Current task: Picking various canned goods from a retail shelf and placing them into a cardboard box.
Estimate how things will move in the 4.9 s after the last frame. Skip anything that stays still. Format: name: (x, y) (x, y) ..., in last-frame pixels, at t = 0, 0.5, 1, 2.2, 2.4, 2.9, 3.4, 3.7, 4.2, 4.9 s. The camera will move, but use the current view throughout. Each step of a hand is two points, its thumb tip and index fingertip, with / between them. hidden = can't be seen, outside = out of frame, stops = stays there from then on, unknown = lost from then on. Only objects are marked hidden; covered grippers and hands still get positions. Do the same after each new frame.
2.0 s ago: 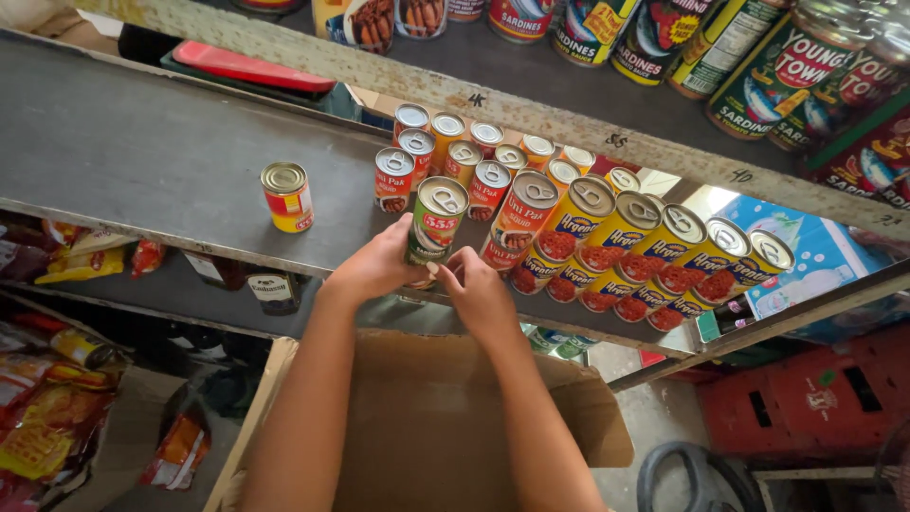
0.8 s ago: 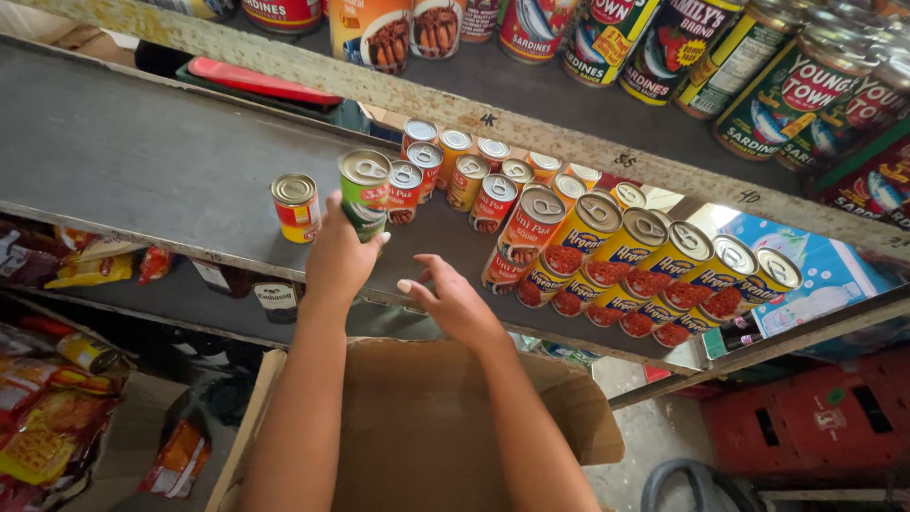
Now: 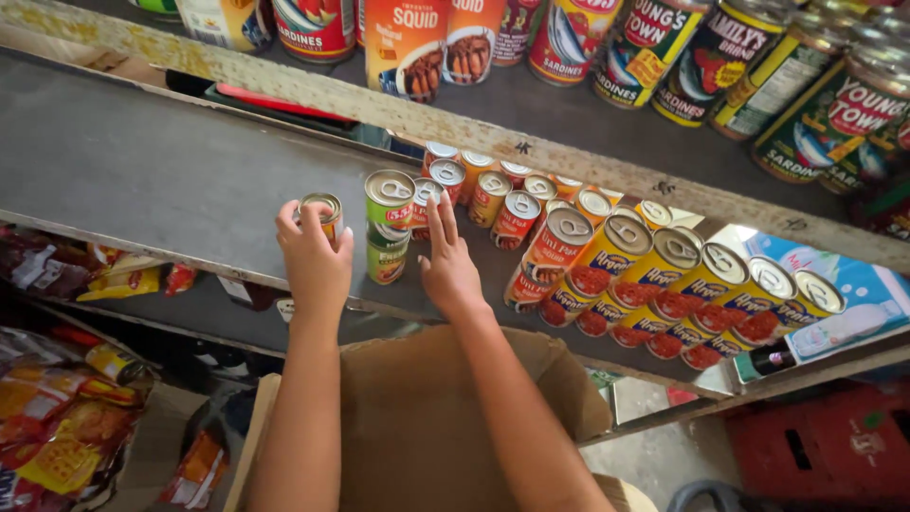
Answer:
yellow and red 555 sardines can: (321, 218) (324, 224) (331, 221) (512, 249) (503, 249) (485, 255) (484, 250) (486, 240) (468, 241) (468, 236)
red Uni-Pak squid can: (422, 208) (429, 238) (453, 273) (458, 279) (459, 272) (456, 275) (453, 273) (452, 276) (447, 291) (448, 289)
left hand: (348, 234)/(325, 209) (347, 226)/(309, 208) (357, 222)/(312, 203) (491, 278)/(473, 242) (488, 287)/(469, 234) (465, 287)/(459, 236) (460, 286)/(455, 234) (471, 281)/(444, 245) (460, 288)/(445, 253) (461, 290)/(451, 248)
right hand: (420, 266)/(433, 197) (424, 262)/(437, 243) (438, 270)/(471, 236) (515, 268)/(549, 241) (496, 269)/(547, 239) (458, 286)/(495, 241) (448, 279)/(504, 240) (469, 264)/(494, 245) (449, 274)/(486, 247) (450, 271)/(486, 242)

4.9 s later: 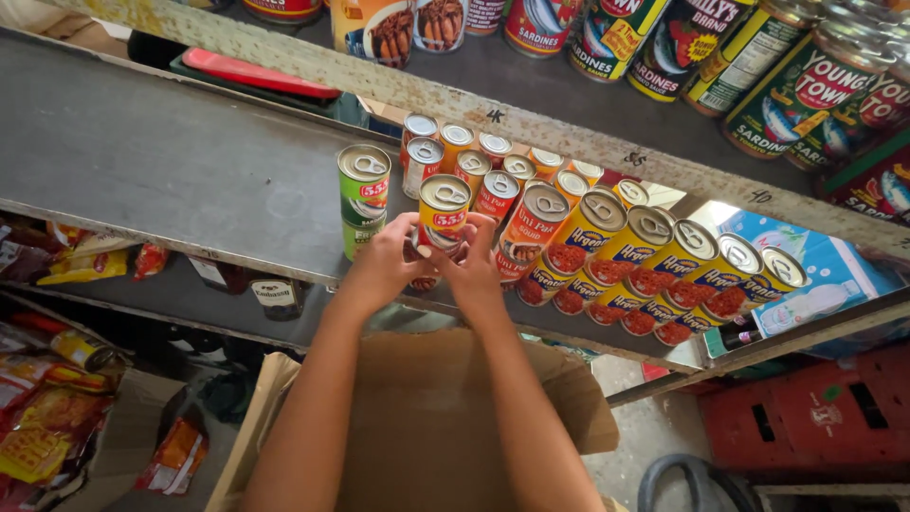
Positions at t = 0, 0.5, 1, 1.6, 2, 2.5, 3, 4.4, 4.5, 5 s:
green 555 sardines can: (364, 182) (364, 182) (364, 182) (364, 182) (365, 183) (356, 178) (356, 178) (226, 173) (226, 177) (229, 167)
light green Fresca can: (358, 239) (358, 239) (358, 239) (365, 242) (369, 244) (360, 239) (358, 238) (245, 234) (243, 237) (251, 228)
yellow and red 555 sardines can: (444, 213) (441, 212) (441, 215) (447, 211) (442, 218) (439, 216) (442, 216) (324, 179) (314, 183) (306, 173)
red Uni-Pak squid can: (424, 267) (424, 267) (426, 268) (428, 264) (423, 269) (421, 268) (423, 268) (323, 237) (315, 240) (315, 233)
left hand: (435, 268)/(426, 226) (434, 261)/(424, 222) (435, 261)/(426, 225) (398, 230)/(396, 203) (387, 223)/(340, 192) (375, 215)/(341, 190) (366, 214)/(348, 185) (258, 215)/(221, 198) (257, 218)/(216, 199) (233, 224)/(161, 183)
right hand: (424, 249)/(462, 220) (426, 248)/(461, 216) (429, 250)/(453, 217) (430, 261)/(452, 228) (420, 268)/(443, 240) (417, 267)/(440, 240) (417, 266)/(439, 240) (324, 245)/(340, 219) (317, 249)/(333, 221) (392, 230)/(407, 181)

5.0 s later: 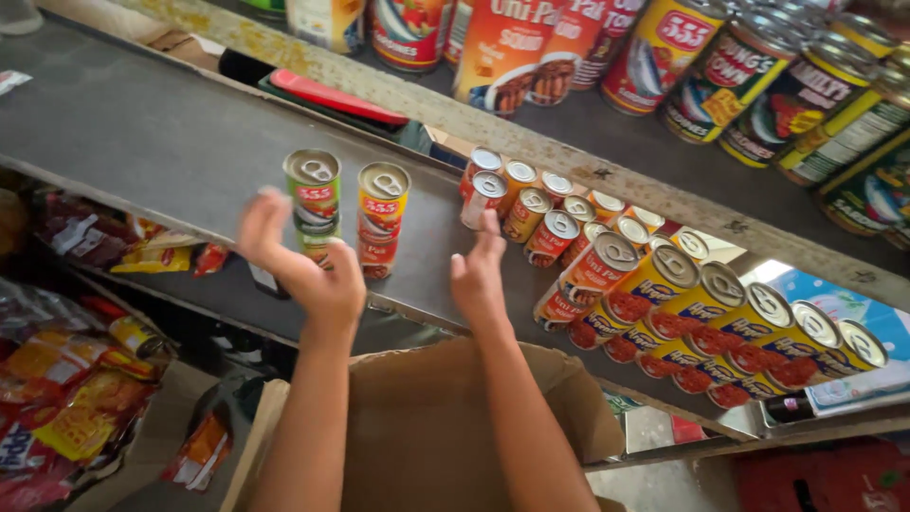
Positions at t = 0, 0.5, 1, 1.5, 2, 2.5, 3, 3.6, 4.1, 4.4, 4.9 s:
red Uni-Pak squid can: (483, 199) (483, 199) (480, 204) (479, 239) (473, 247) (469, 256) (480, 272) (487, 293) (487, 296) (485, 294) (483, 289)
red Uni-Pak squid can: (550, 238) (550, 238) (539, 240) (532, 240) (514, 245) (509, 261) (548, 249) (517, 244) (517, 242) stops
left hand: (323, 240)/(273, 199) (474, 233)/(490, 192) (488, 230)/(480, 201) (496, 249)/(475, 222) (484, 259)/(468, 219) (477, 271)/(462, 226) (493, 293)/(488, 242) (504, 284)/(502, 249) (504, 286)/(497, 250) (503, 288)/(494, 251) (386, 206)/(377, 179)
right hand: (454, 255)/(477, 211) (506, 261)/(564, 229) (502, 262)/(531, 239) (507, 264)/(527, 246) (512, 259)/(528, 248) (490, 279)/(522, 248) (525, 267)/(582, 235) (511, 270)/(539, 237) (511, 274)/(527, 243) (506, 277)/(510, 258) (499, 284)/(506, 260)

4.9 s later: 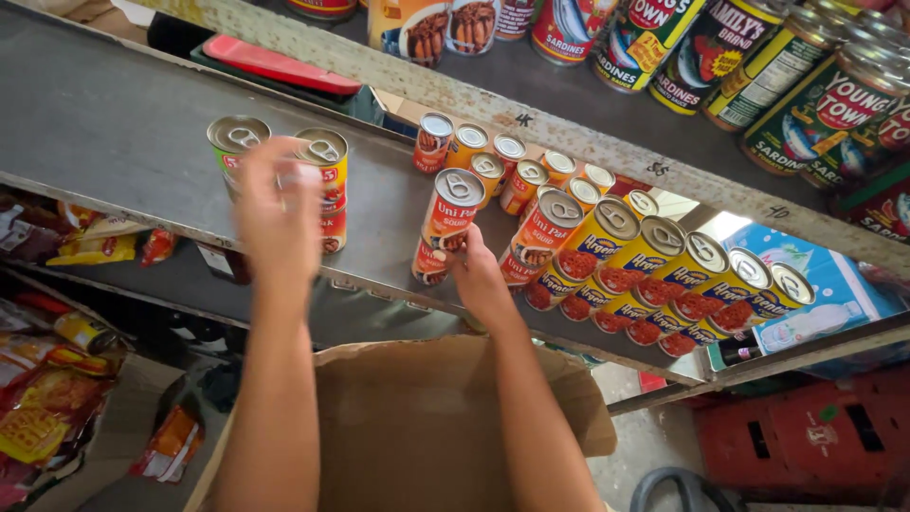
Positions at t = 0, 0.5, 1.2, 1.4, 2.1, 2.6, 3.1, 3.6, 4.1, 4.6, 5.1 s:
red Uni-Pak squid can: (431, 260) (362, 239) (339, 233) (352, 235) stops
red Uni-Pak squid can: (452, 206) (369, 179) (344, 172) (355, 176) stops
yellow pull-tab can: (485, 175) (485, 175) (485, 175) (485, 175) hidden hidden (479, 176) (464, 223) (461, 245) (462, 244) (476, 240)
orange pull-tab can: (466, 146) (466, 146) (466, 146) (466, 146) hidden hidden (459, 177) (437, 212) (424, 230) (426, 222) (421, 214)
left hand: (311, 175)/(298, 146) (193, 169)/(174, 144) (222, 171)/(180, 143) (272, 171)/(241, 141) (457, 164)/(457, 152) (456, 167)/(453, 162) (447, 169)/(451, 163) (434, 219)/(416, 195) (438, 262)/(395, 241) (442, 238)/(410, 207) (443, 231)/(397, 185)
right hand: (443, 253)/(449, 228) (364, 229)/(370, 200) (351, 227)/(352, 200) (412, 201)/(410, 179) (449, 178)/(476, 147) (466, 188)/(463, 179) (470, 184)/(484, 158) (449, 234)/(464, 201) (443, 255)/(485, 217) (439, 263)/(474, 241) (446, 252)/(489, 224)

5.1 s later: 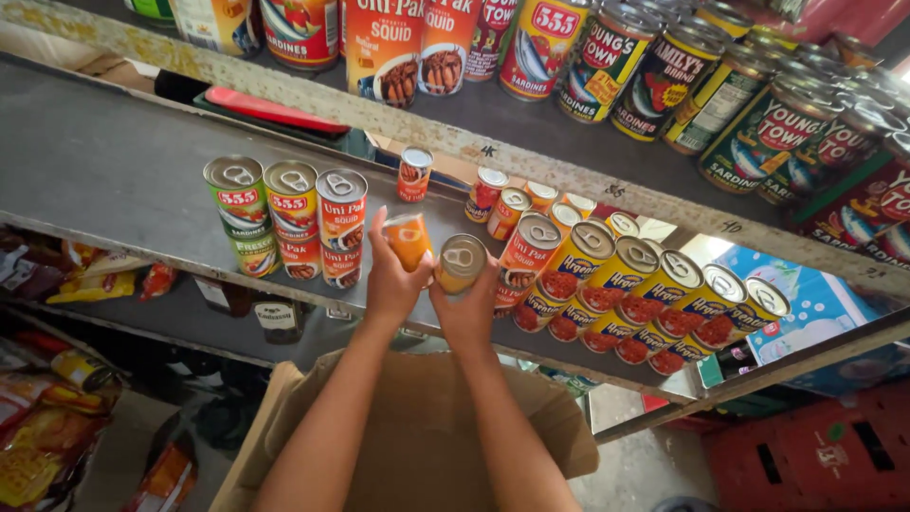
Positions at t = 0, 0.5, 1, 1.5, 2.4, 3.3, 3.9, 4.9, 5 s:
yellow pull-tab can: (459, 263) (494, 265) (476, 259) (466, 256) (454, 250) (398, 237) (385, 226) stops
orange pull-tab can: (408, 240) (442, 282) (437, 281) (436, 283) (436, 305) (388, 292) (374, 283) stops
left hand: (428, 256)/(382, 214) (453, 298)/(440, 252) (454, 302)/(431, 254) (451, 296)/(428, 262) (446, 298)/(428, 257) (202, 219)/(162, 191) (262, 219)/(203, 192) (457, 200)/(440, 188) (454, 205)/(433, 173)
right hand: (432, 277)/(473, 248) (459, 278)/(510, 252) (442, 280)/(482, 248) (442, 285)/(475, 255) (438, 286)/(454, 264) (392, 281)/(406, 257) (384, 272)/(397, 245) (461, 198)/(469, 190) (459, 197)/(464, 197)

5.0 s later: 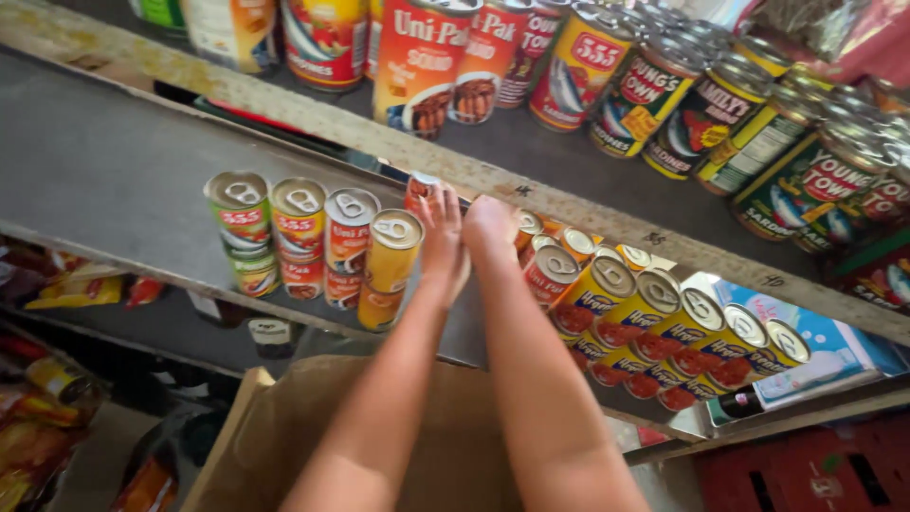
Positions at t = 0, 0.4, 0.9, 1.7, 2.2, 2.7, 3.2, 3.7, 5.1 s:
red Uni-Pak squid can: (419, 192) (427, 187) (428, 196) (453, 208) (462, 241) (489, 263) (479, 293) (493, 285) (504, 302)
red pull-tab can: (485, 209) (480, 207) (472, 239) (459, 292) (451, 311) (464, 305) (466, 310) (478, 312) (474, 310)
left hand: (467, 222)/(447, 186) (450, 212)/(444, 177) (448, 211)/(447, 194) (457, 220)/(456, 185) (467, 249)/(461, 207) (485, 262)/(484, 210) (491, 292)/(471, 235) (498, 302)/(465, 238) (500, 317)/(470, 260)
right hand: (472, 213)/(477, 213) (480, 208)/(489, 198) (475, 234)/(491, 224) (463, 264)/(464, 262) (463, 287)/(468, 260) (456, 322)/(479, 280) (451, 320)/(474, 289) (463, 317)/(488, 282) (460, 319)/(476, 292)

